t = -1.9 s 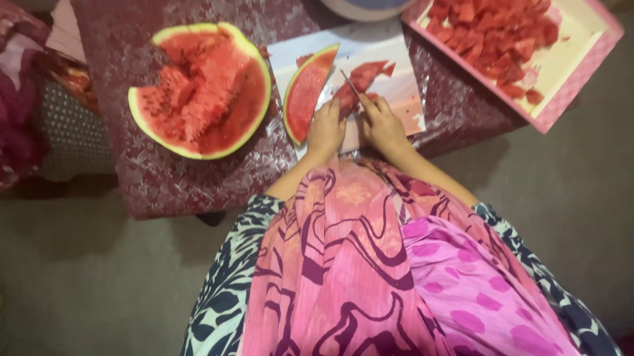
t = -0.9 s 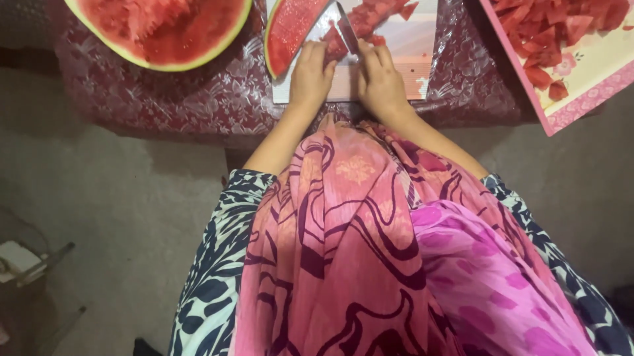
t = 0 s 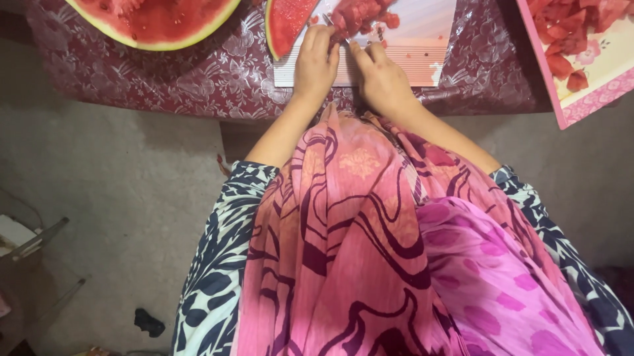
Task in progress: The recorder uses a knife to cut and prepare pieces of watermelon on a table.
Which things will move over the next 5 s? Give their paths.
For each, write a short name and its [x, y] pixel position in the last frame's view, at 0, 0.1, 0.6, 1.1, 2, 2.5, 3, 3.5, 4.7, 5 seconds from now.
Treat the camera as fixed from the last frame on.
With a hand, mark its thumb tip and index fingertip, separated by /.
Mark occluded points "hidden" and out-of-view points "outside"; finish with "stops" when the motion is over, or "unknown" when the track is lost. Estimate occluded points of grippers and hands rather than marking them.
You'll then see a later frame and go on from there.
black-handled knife: [347, 40] [350, 33] [349, 41] [440, 10] [424, 5] [372, 35] [373, 29] [366, 41] [367, 47] [380, 39]
handful of watermelon chunks: [357, 14] [361, 13] [362, 8] [359, 12] [355, 3] outside outside outside [359, 11] outside
left hand: [336, 45]/[332, 28] [336, 44]/[332, 30] [336, 39]/[332, 27] [346, 46]/outside [334, 17]/outside outside outside [357, 7]/outside [365, 7]/outside outside
right hand: [364, 71]/[354, 41] [365, 69]/[357, 39] [367, 66]/[358, 38] [438, 14]/outside [426, 22]/outside [378, 20]/outside [376, 20]/outside [370, 28]/outside [367, 44]/[371, 5] [383, 33]/outside

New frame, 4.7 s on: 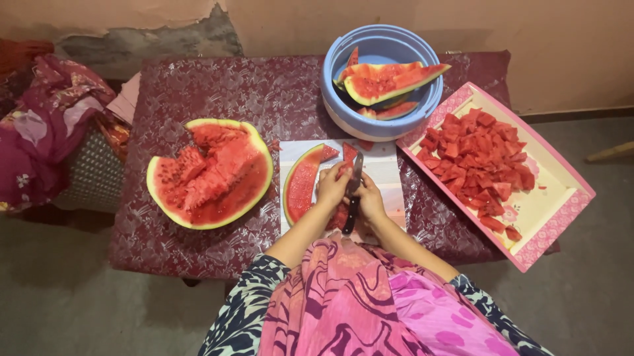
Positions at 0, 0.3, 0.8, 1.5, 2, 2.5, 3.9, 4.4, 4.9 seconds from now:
black-handled knife: [355, 193] [362, 186] [415, 181] [510, 191] [518, 191] [523, 187] [366, 159] [351, 156] [365, 155]
watermelon slice with rind: [301, 182] [301, 182] [301, 182] [301, 182] [301, 182] [301, 182] [291, 162] [277, 171] [280, 164]
handful of watermelon chunks: [347, 173] [354, 163] [412, 151] [504, 165] [513, 165] [514, 166] hidden hidden hidden
left hand: [350, 170]/[345, 163] [358, 163]/[353, 152] [415, 157]/[410, 141] [512, 168]/[500, 147] [518, 174]/[508, 150] [520, 170]/[510, 148] [313, 173]/[299, 165] [334, 184]/[318, 164] [321, 175]/[315, 161]
right hand: [354, 191]/[354, 169] [363, 182]/[362, 161] [415, 181]/[419, 153] [510, 189]/[510, 162] [519, 192]/[520, 164] [524, 179]/[526, 158] [363, 155]/[367, 147] [360, 157]/[354, 149] [360, 155]/[361, 149]

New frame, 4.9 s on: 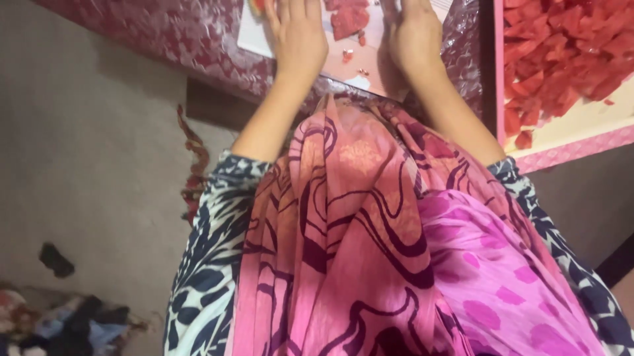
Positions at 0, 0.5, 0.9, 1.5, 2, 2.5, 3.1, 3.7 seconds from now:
black-handled knife: [396, 10] [392, 21] [394, 59] [456, 41] [574, 114] outside [595, 59] hidden
watermelon slice with rind: [260, 6] [280, 13] [303, 20] [358, 39] stops
handful of watermelon chunks: [348, 17] [372, 11] [376, 6] outside [521, 19] [537, 36] hidden hidden
left hand: [320, 20]/outside [363, 19]/outside [385, 19]/outside [433, 6]/outside [547, 46]/outside [551, 55]/[571, 11] [470, 9]/outside outside
right hand: [389, 8]/outside [396, 13]/outside [391, 17]/outside [441, 5]/outside [557, 43]/[572, 19] [570, 69]/[581, 34] [540, 28]/[560, 4] outside

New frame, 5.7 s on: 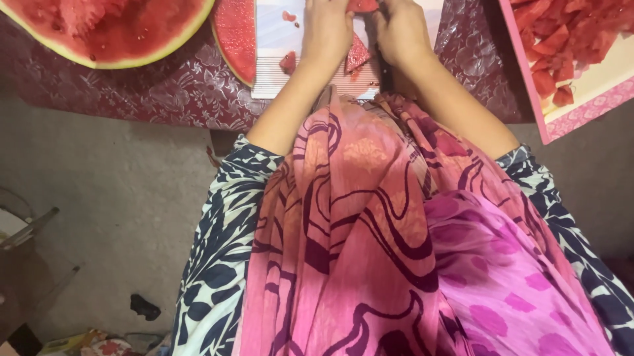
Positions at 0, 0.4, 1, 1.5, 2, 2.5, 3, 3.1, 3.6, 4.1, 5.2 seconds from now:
black-handled knife: [384, 69] [372, 102] stops
triangular watermelon pieces: [361, 20] [345, 30] [315, 26] [322, 63] [336, 80] [630, 81] outside outside outside hidden hidden
small watermelon scraps: hidden hidden hidden hidden hidden [403, 181] [403, 181] [403, 181] [403, 181] [403, 181] [238, 221]
left hand: [351, 13]/outside [347, 50]/[358, 7] [300, 87]/[297, 43] [320, 60]/[308, 27] [331, 49]/[330, 35] [421, 18]/outside [533, 44]/[537, 18] [530, 51]/[532, 23] [522, 57]/[532, 34] [365, 87]/[359, 56] [319, 91]/[318, 81]
right hand: [375, 12]/[376, 0] [375, 32]/outside [337, 62]/outside [326, 77]/[318, 42] [327, 68]/[321, 32] [419, 34]/outside [537, 46]/[560, 15] [533, 53]/[549, 24] [512, 54]/[521, 31] [386, 82]/[387, 59] [322, 88]/[319, 63]

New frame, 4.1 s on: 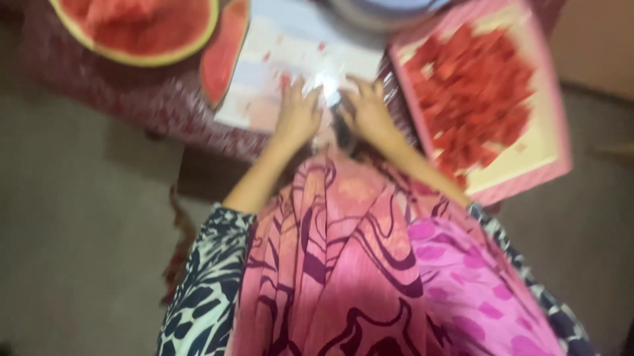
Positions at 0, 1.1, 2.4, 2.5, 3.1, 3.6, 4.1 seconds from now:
black-handled knife: [336, 109] [336, 109] [336, 109] [336, 109] [336, 109] [378, 120] [392, 105]
watermelon slice with rind: [224, 49] [224, 49] [224, 49] [224, 49] [224, 49] [265, 84] [326, 107]
small watermelon scraps: [285, 81] [249, 80] [621, 117] [602, 124] hidden hidden hidden
left hand: [321, 113]/[319, 87] [281, 108]/[281, 100] [473, 126]/[493, 100] [475, 127]/[490, 102] [362, 111]/[358, 87] [263, 107]/[225, 83] [304, 118]/[306, 99]
right hand: [339, 110]/[341, 91] [284, 103]/[285, 81] [489, 113]/[501, 95] [488, 113]/[497, 100] [414, 121]/[418, 106] [365, 133]/[375, 103] [382, 112]/[392, 98]

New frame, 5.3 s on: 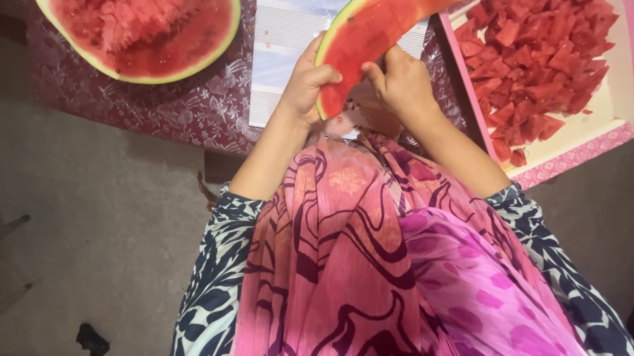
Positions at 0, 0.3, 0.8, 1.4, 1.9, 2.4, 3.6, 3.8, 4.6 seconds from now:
black-handled knife: hidden hidden [366, 74] [349, 83] [347, 88] [376, 46] [358, 58] [362, 58] [354, 71]
watermelon slice with rind: [365, 38] [358, 41] [355, 41] [341, 42] [302, 62] [273, 71] stops
rindless slab of watermelon flesh: hidden hidden hidden hidden [330, 52] [347, 58] [356, 67] [357, 65] hidden
left hand: [337, 78]/[347, 31] [337, 75]/[348, 25] [292, 27]/[350, 12] [297, 28]/[336, 17] [306, 64]/[301, 39] [331, 68]/[331, 49] [344, 73]/[342, 65] [344, 74]/[340, 67] unknown
right hand: [359, 66]/[381, 50] [363, 58]/[380, 63] [336, 101]/[361, 41] [330, 102]/[358, 92] [340, 91]/[359, 104] [383, 59]/[381, 29] [373, 83]/[364, 54] [376, 84]/[369, 58] [363, 77]/[360, 47]

